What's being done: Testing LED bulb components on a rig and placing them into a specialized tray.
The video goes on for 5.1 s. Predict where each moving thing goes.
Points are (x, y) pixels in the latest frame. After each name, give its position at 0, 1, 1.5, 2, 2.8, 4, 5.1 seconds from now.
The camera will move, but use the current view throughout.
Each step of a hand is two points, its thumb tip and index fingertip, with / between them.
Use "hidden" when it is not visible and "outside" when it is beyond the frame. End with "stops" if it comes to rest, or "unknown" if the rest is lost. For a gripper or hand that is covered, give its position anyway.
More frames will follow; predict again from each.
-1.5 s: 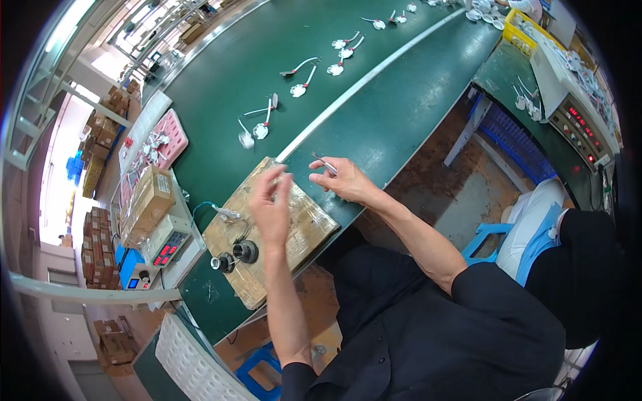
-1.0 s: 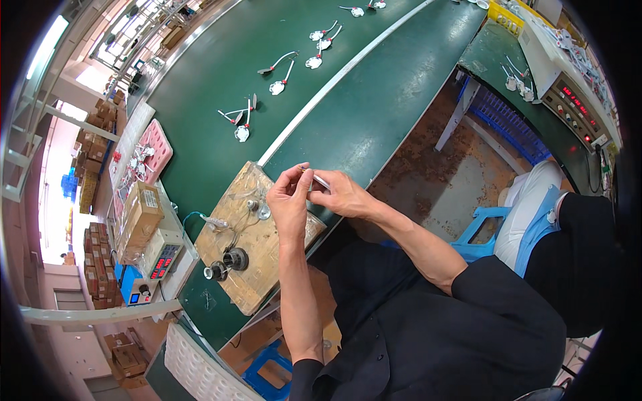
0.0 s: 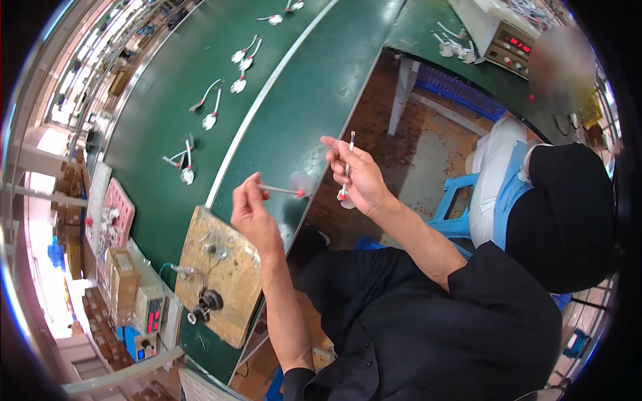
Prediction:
round LED module with white lead: (297, 192) (313, 182) (304, 218) (275, 249) (250, 269) (252, 249) (247, 245)
round LED module with white lead: (346, 196) (342, 211) (326, 213) (294, 189) (263, 212) (255, 189) hidden
left hand: (252, 183)/(259, 176) (300, 182)/(304, 176) (295, 228)/(294, 210) (266, 260)/(254, 260) (243, 289)/(241, 284) (253, 275)/(247, 274) (249, 272)/(248, 273)
right hand: (344, 141)/(323, 143) (321, 188)/(328, 192) (303, 171)/(297, 178) (269, 199)/(269, 199) (232, 243)/(234, 236) (239, 228)/(245, 216) (232, 225)/(240, 218)

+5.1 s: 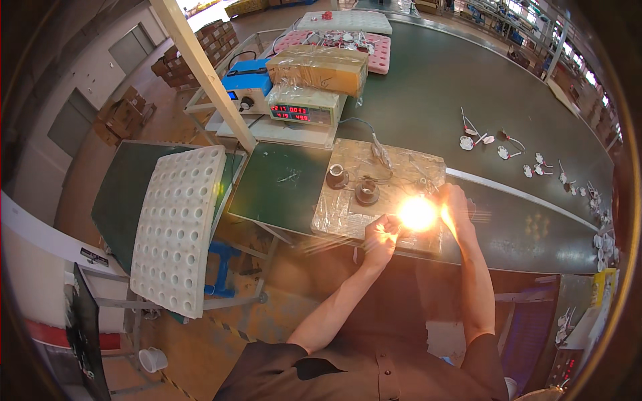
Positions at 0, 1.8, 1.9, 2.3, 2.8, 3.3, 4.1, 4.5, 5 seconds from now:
round LED module with white lead: (417, 213) (443, 139) stops
round LED module with white lead: hidden (451, 221) (449, 219) (449, 245) (445, 239) (441, 227) (412, 229) (400, 214) (400, 213)
left hand: (403, 224)/(402, 223) (453, 209)/(453, 209) (452, 207)/(452, 207) (451, 210)/(450, 210) (442, 214)/(452, 213) (431, 230)/(429, 224) (405, 232)/(407, 225) (399, 223)/(394, 215) (390, 224)/(390, 223)
right hand: (434, 195)/(439, 201) (447, 220)/(447, 216) (448, 220)/(446, 217) (453, 222)/(448, 227) (474, 210)/(465, 210) (475, 203)/(469, 200) (436, 204)/(435, 203) (427, 196)/(427, 197) (428, 197)/(430, 197)

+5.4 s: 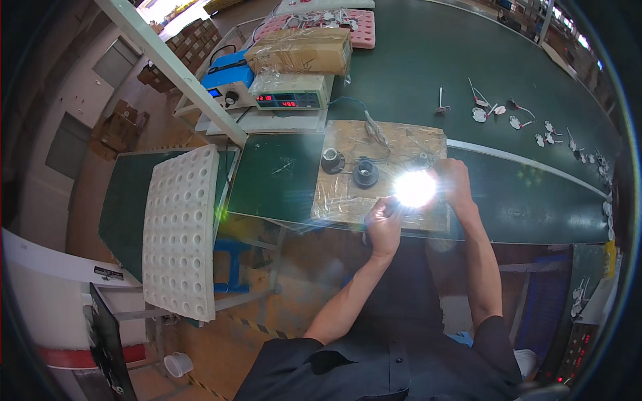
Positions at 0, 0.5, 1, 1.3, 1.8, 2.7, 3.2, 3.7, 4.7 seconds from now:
round LED module with white lead: (414, 188) (417, 188) (417, 186) (417, 187) (402, 185) (444, 83) stops
empty white foam tray with holes: (181, 233) (181, 233) (181, 233) (181, 233) (181, 233) (181, 233) (181, 235) (178, 204) (200, 196)
left hand: (403, 204)/(400, 199) (402, 204)/(400, 202) (405, 203)/(404, 202) (406, 204)/(405, 206) (407, 194)/(404, 193) (349, 277)/(348, 274) (223, 281)/(207, 268) (220, 267)/(201, 254) (288, 300)/(312, 277)
right hand: (429, 172)/(437, 176) (430, 172)/(438, 176) (436, 175)/(438, 175) (436, 170)/(437, 177) (431, 155)/(431, 157) (486, 235)/(495, 219) (486, 232)/(497, 219) (483, 242)/(491, 226) (320, 398)/(319, 397)

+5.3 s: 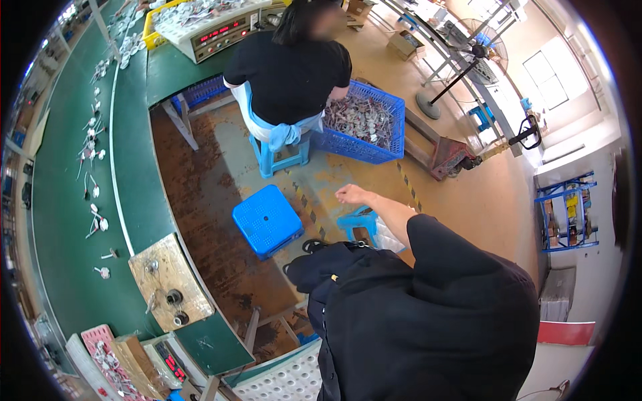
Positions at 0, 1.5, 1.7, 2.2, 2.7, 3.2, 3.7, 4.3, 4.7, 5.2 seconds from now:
empty white foam tray with holes: (283, 379) (306, 394) outside outside (287, 103) stops
left hand: (295, 299)/(273, 296) (311, 347)/(310, 363) (326, 365)/(332, 377) (326, 378)/(334, 388) (272, 359)/(291, 357) (157, 264)/(164, 265) (153, 77)/(152, 82) (164, 60)/(164, 61) (152, 61)/(151, 63) (155, 57)/(149, 61)
right hand: (339, 196)/(340, 201) (383, 176)/(387, 180) (375, 177)/(378, 179) (291, 158)/(287, 162) (239, 140)/(234, 144) (209, 97)/(206, 95) (244, 34)/(253, 34) (249, 21)/(252, 26) (240, 20)/(247, 25) (235, 16)/(237, 20)

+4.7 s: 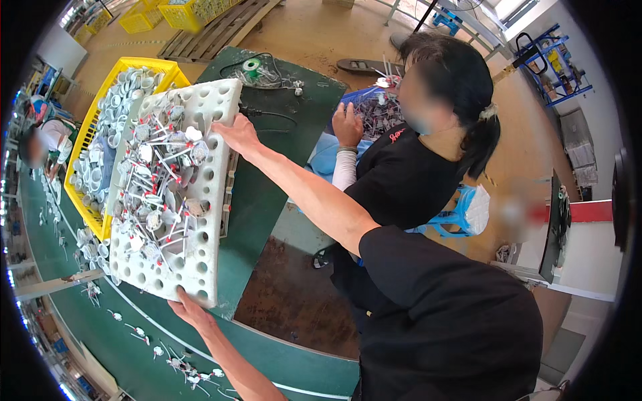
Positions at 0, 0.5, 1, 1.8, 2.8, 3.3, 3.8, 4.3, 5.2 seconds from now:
white foam tray piled with LED modules: (173, 190) (175, 208) (160, 196) (176, 177) (179, 180) (153, 181) stops
bunch of wired LED modules: hidden hidden hidden hidden (145, 203) (145, 203) (145, 203) (154, 212) (169, 225)
left hand: (178, 288)/(172, 282) (214, 319)/(203, 320) (235, 250)/(231, 263) (236, 181)/(243, 203) (292, 203)/(302, 197) (236, 200)/(231, 203) (173, 230)/(156, 222) (169, 232)/(162, 230) (171, 261)/(177, 263)
right hand: (215, 127)/(226, 121) (207, 134)/(210, 131) (168, 114)/(163, 114) (177, 101)/(175, 108) (160, 81)/(157, 94) (163, 79)/(154, 85) (168, 122)/(156, 130) (165, 121)/(155, 128) (155, 158)/(154, 157)

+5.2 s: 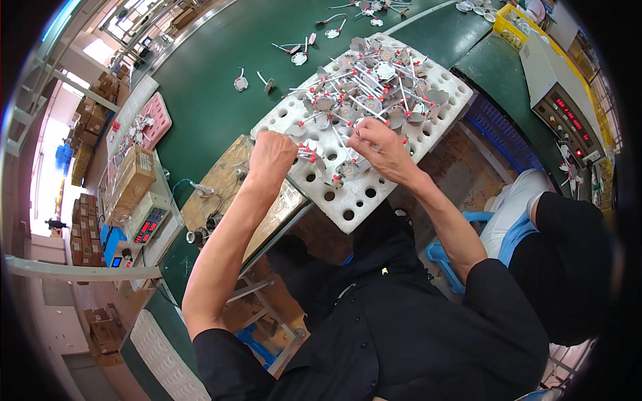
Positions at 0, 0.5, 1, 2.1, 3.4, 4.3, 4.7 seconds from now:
bunch of wired LED modules: (304, 152) (313, 154) (306, 130) (339, 110) (313, 150) (331, 113) hidden
small bunch of wired LED modules: hidden hidden (325, 180) (329, 184) (309, 192) (309, 153) hidden
left hand: (279, 151)/(278, 155) (297, 141)/(302, 136) (328, 169)/(314, 159) (320, 165)/(310, 167) (305, 175)/(315, 186) (293, 141)/(285, 143) (315, 163)/(313, 157)
right hand: (349, 145)/(353, 141) (292, 152)/(306, 144) (315, 94)/(305, 121) (338, 113)/(319, 100) (327, 152)/(297, 154) (323, 104)/(327, 116) (320, 135)/(314, 132)

